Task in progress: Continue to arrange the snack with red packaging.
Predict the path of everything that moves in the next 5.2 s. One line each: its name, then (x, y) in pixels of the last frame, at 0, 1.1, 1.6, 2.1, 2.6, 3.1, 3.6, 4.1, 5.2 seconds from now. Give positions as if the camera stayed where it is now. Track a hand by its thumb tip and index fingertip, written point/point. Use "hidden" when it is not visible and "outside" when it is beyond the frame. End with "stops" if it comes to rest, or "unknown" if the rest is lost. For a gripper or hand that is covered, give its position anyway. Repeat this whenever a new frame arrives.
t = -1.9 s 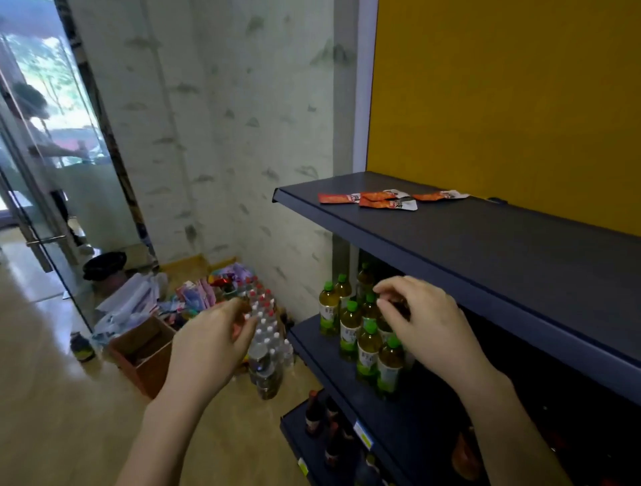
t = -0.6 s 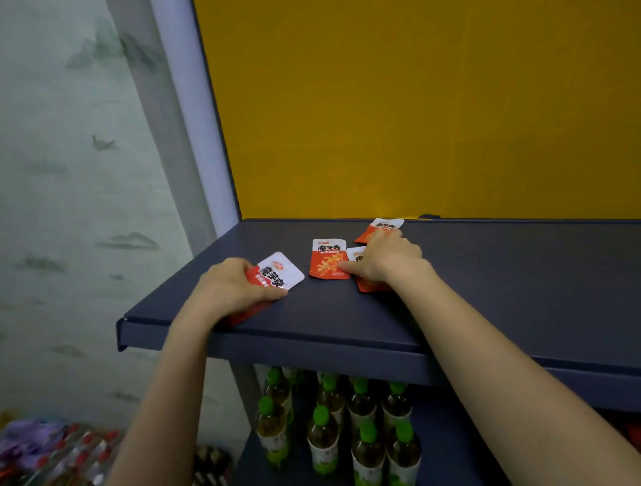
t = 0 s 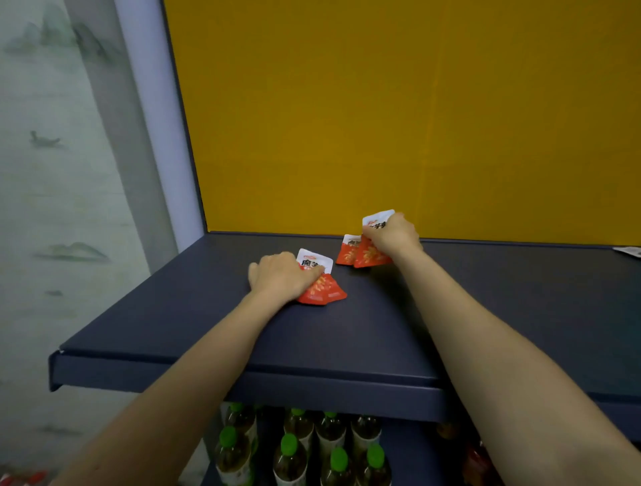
red and white snack packet: (319, 285) (418, 248) (560, 246) (539, 262) outside outside hidden hidden hidden
red and white snack packet: (375, 240) (525, 259) outside outside outside hidden hidden hidden hidden
red and white snack packet: (350, 251) (499, 234) outside outside outside hidden hidden hidden hidden
red and white snack packet: (629, 252) (629, 252) (629, 252) (637, 255) outside hidden hidden hidden hidden
left hand: (320, 261)/(291, 266) (436, 234)/(437, 230) (581, 235)/(562, 232) (562, 249)/(543, 249) outside outside unknown
right hand: (364, 224)/(386, 224) (508, 232)/(504, 239) outside outside outside unknown

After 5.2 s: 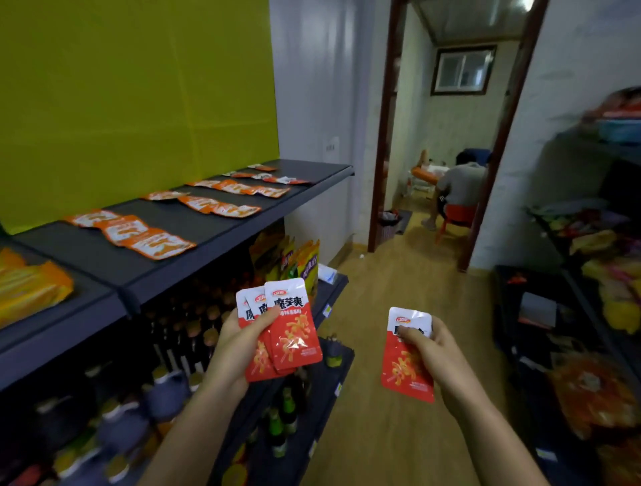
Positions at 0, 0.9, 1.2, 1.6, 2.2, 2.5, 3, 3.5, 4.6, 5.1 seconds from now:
red and white snack packet: (251, 336) (298, 160) (283, 149) (283, 146) (291, 143) (293, 143) (305, 146) (297, 147) (311, 140) (291, 144)
red and white snack packet: (409, 354) (355, 173) (322, 161) (291, 167) (281, 171) (282, 171) (286, 168) stops
red and white snack packet: (292, 324) (314, 156) (296, 146) (292, 143) (298, 139) (300, 141) (310, 146) (315, 166) stops
red and white snack packet: (266, 329) (294, 164) (277, 154) (275, 151) (282, 147) (285, 148) (298, 151) (291, 150) (310, 141) (289, 159)
left hand: (280, 307)/(275, 296) (298, 152)/(292, 151) (283, 141)/(274, 143) (275, 141)/(274, 143) (281, 137)/(281, 138) (284, 138)/(283, 140) (298, 142)/(296, 143) (286, 138)/(286, 143) (298, 135)/(302, 138) (276, 142)/(280, 143)
right hand: (398, 326)/(399, 319) (347, 165)/(349, 163) (319, 148)/(316, 152) (289, 159)/(286, 163) (282, 162)/(282, 163) (282, 162)/(283, 161) (297, 141)/(294, 157) (303, 162)/(308, 170) (308, 137)/(313, 143) (287, 156)/(298, 160)

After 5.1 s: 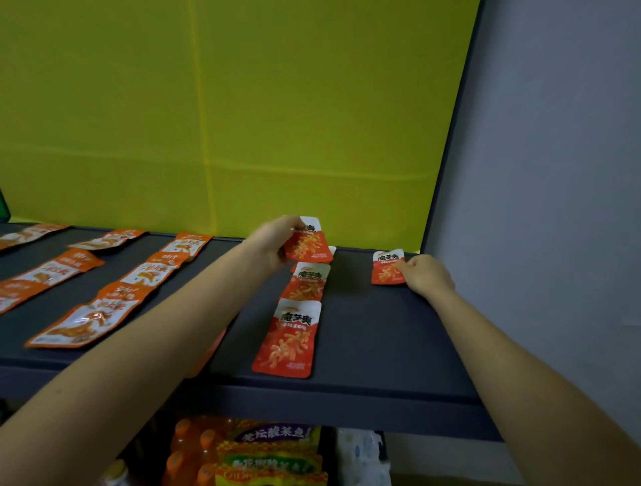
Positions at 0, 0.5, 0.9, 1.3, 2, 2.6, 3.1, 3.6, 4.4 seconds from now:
red and white snack packet: (309, 241) (318, 243) (350, 259) (398, 290) stops
red and white snack packet: hidden hidden (326, 235) (324, 256) (370, 316) (404, 343) (411, 351) (412, 351) (415, 347)
left hand: (306, 226)/(304, 230) (323, 228)/(317, 235) (359, 240)/(354, 249) (322, 237)/(324, 245) (368, 296)/(372, 297) (404, 316)/(384, 300) (404, 317)/(384, 298) (398, 305)/(380, 296) (397, 304)/(379, 303)
right hand: (397, 258)/(412, 278) (397, 246)/(408, 271) (356, 250)/(359, 274) (407, 276)/(405, 297) (405, 277)/(419, 297) (426, 286)/(429, 295) (424, 287)/(428, 293) (422, 292)/(423, 296) (403, 302)/(398, 283)

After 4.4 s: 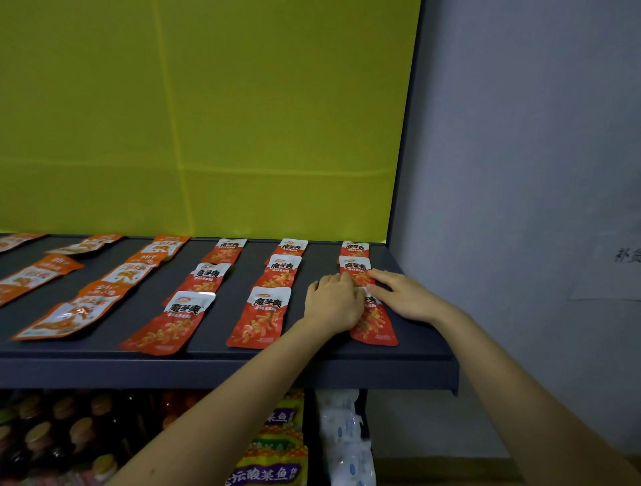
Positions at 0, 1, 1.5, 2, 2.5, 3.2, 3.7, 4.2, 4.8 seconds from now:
red and white snack packet: (259, 318) (259, 318) (259, 318) (259, 318) (259, 318) (262, 318) (273, 320) (269, 316) (269, 316)
left hand: (359, 284)/(345, 286) (347, 264)/(335, 260) (265, 250)/(269, 252) (250, 271)/(251, 265) (262, 273)/(261, 268) (252, 311)/(252, 306) (266, 295)/(264, 295) (226, 275)/(224, 265) (176, 306)/(178, 300)
right hand: (364, 282)/(362, 268) (360, 257)/(354, 257) (322, 247)/(323, 235) (277, 275)/(292, 268) (270, 278)/(282, 271) (264, 305)/(276, 280) (272, 297)/(276, 270) (264, 282)/(275, 258) (167, 308)/(192, 286)

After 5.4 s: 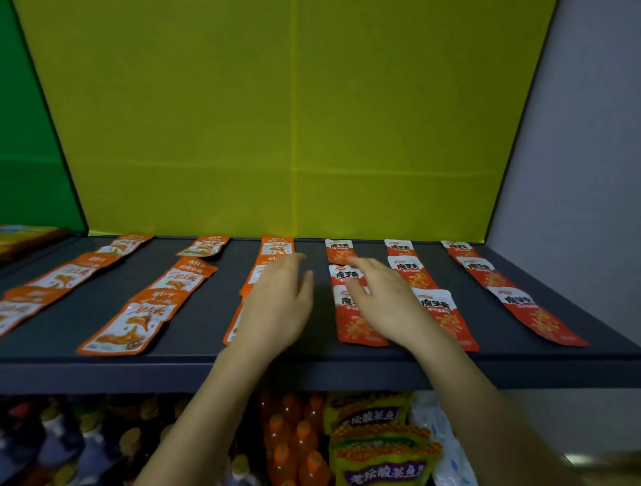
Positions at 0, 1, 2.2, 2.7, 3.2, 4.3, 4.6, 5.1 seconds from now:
orange and white snack packet: (130, 325) (130, 325) (130, 325) (130, 325) (130, 325) (132, 325) (131, 323) (146, 321)
left hand: (307, 266)/(303, 248) (258, 267)/(254, 267) (185, 225)/(197, 212) (178, 250)/(174, 262) (179, 254)/(187, 256) (146, 290)/(155, 291) (144, 296)/(154, 270) (155, 298)/(156, 271)
right hand: (344, 272)/(342, 251) (269, 261)/(278, 250) (246, 222)/(245, 207) (191, 252)/(206, 243) (188, 260)/(204, 251) (157, 294)/(194, 264) (147, 294)/(180, 264) (159, 294)/(186, 264)

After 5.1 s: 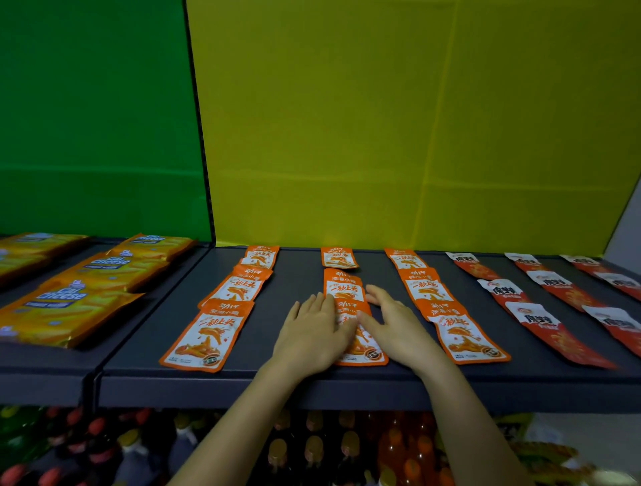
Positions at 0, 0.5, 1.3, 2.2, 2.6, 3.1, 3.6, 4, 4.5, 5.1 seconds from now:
yellow Cal Cheese wafer pack: (58, 316) (58, 316) (58, 316) (58, 316) (67, 314) (65, 317) (40, 315) stops
left hand: (353, 312)/(331, 285) (245, 259)/(236, 253) (215, 302)/(215, 307) (52, 268)/(65, 260) (63, 282)/(69, 272) (59, 284)/(69, 269) (3, 268)/(22, 257) outside outside outside
right hand: (353, 308)/(362, 278) (320, 271)/(321, 249) (236, 306)/(249, 282) (108, 283)/(141, 261) (87, 285)/(134, 260) (87, 282)/(124, 256) (82, 267)/(108, 245) outside outside outside

